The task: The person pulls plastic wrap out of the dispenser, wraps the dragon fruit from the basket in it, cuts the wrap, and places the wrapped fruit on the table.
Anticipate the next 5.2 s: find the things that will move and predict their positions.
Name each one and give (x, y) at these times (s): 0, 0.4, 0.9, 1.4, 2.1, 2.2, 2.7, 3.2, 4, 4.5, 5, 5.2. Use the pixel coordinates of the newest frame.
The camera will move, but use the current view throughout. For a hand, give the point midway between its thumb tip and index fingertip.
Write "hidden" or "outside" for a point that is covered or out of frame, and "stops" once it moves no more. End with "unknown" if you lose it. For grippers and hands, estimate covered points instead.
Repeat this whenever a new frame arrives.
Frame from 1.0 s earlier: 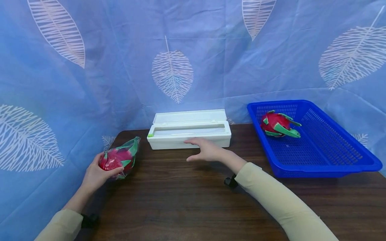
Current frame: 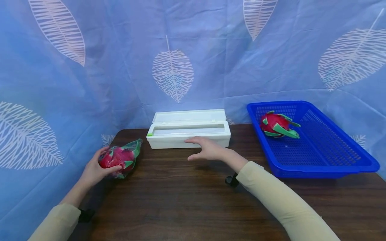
clear plastic wrap sheet: hidden hidden hidden hidden hidden hidden (189, 133) (188, 132) (188, 128) (187, 125) (188, 122) (187, 119)
left hand: (119, 156) (119, 154) (118, 152) (148, 135) (165, 130) (165, 131) (165, 133) (163, 132) (161, 123) (160, 118) (158, 113) (157, 109)
right hand: (190, 149) (196, 147) (201, 145) (209, 133) (217, 129) (218, 129) (221, 127) (222, 127) (221, 118) (220, 114) (222, 107) (222, 103)

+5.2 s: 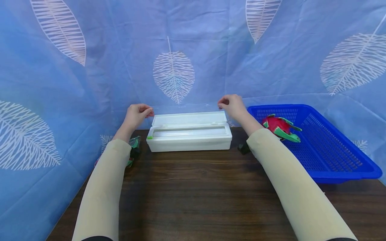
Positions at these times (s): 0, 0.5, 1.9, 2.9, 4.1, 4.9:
clear plastic wrap sheet: (187, 121) (187, 117) (186, 108) (185, 100) (184, 89) hidden
left hand: (157, 110) (155, 104) (150, 84) (146, 71) (137, 53) unknown
right hand: (223, 105) (223, 96) (226, 76) (229, 62) (231, 42) unknown

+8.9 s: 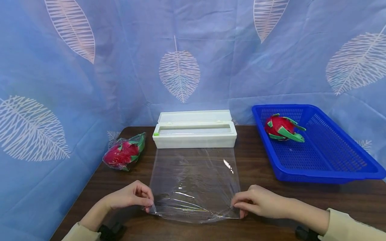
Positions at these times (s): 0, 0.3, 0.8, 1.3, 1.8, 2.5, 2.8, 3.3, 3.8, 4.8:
clear plastic wrap sheet: (194, 182) (195, 185) (195, 190) stops
left hand: (155, 206) (153, 221) (151, 226) (165, 180) stops
right hand: (239, 209) (242, 226) outside (248, 189) (257, 153) (277, 112) (280, 110) (280, 118) (282, 123) (279, 124)

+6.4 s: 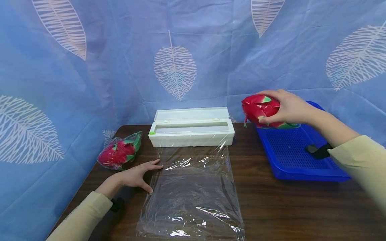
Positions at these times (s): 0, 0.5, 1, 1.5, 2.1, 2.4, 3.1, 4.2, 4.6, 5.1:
red dragon fruit with green tips: (266, 111) (228, 126) (195, 147) (184, 169) (183, 172) (184, 172) (189, 173) stops
left hand: (163, 178) (163, 178) (163, 178) (163, 179) (163, 178) (163, 178) (162, 178) (157, 226) (153, 236) (151, 226)
right hand: (263, 107) (226, 124) (195, 146) (183, 168) (181, 171) (184, 171) (193, 169) (236, 225) (241, 236) (238, 225)

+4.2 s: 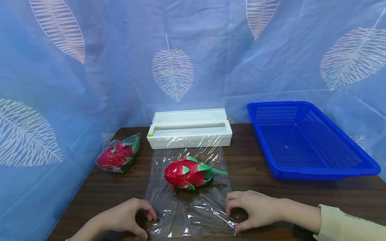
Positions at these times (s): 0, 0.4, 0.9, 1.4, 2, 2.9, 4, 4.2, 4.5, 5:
clear plastic wrap sheet: (189, 190) (189, 190) (188, 187) (187, 177) (188, 168) (188, 165) stops
left hand: (156, 227) (152, 238) (150, 228) (144, 208) (149, 176) (177, 161) (175, 164) (178, 173) (175, 177) (175, 173)
right hand: (235, 224) (240, 235) (237, 224) (237, 197) (231, 165) (201, 156) (204, 166) (197, 173) (195, 168) (196, 166)

